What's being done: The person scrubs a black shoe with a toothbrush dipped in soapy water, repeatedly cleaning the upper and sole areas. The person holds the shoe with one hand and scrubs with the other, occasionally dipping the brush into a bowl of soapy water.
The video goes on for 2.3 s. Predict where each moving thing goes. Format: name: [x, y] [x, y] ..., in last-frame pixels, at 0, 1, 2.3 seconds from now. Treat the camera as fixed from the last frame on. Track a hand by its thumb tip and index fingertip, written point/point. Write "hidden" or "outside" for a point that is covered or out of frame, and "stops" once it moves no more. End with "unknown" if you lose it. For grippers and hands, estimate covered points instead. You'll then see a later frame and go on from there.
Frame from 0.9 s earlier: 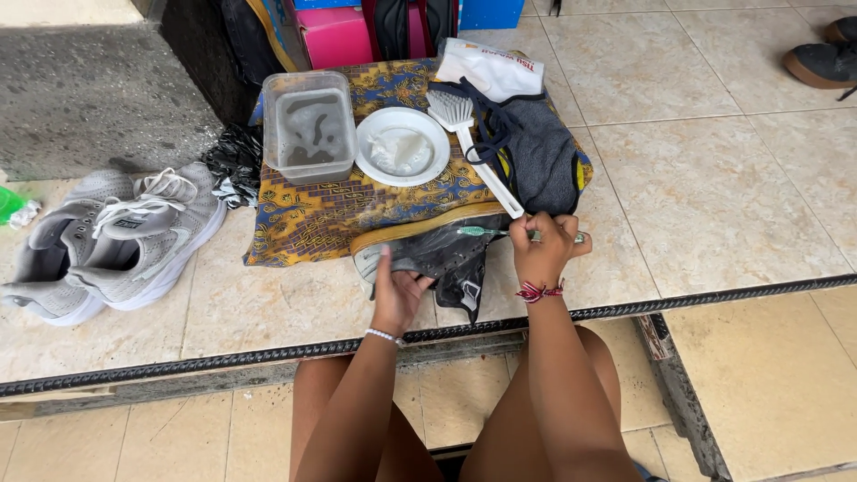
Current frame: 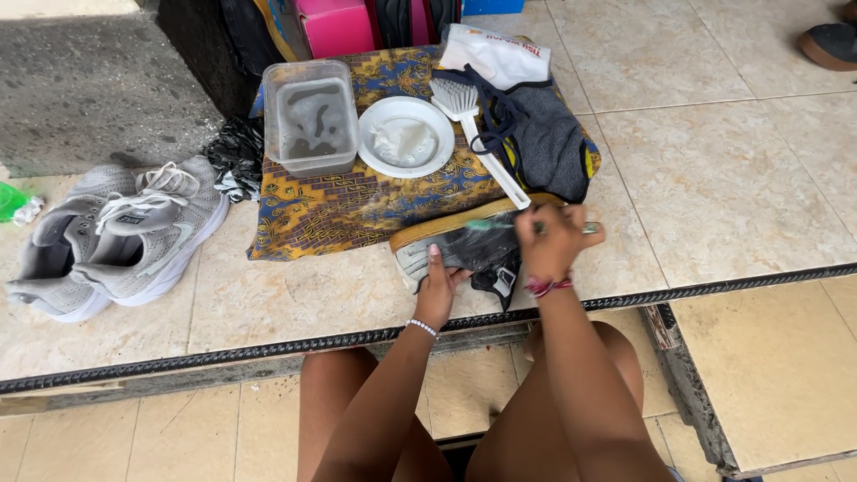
green toothbrush: [517, 226] [513, 227] [465, 254]
left hand: [423, 260]/[453, 258] [409, 257]/[436, 250] [406, 252]/[441, 243]
right hand: [533, 211]/[533, 225] [523, 212]/[534, 229] [460, 240]/[476, 247]

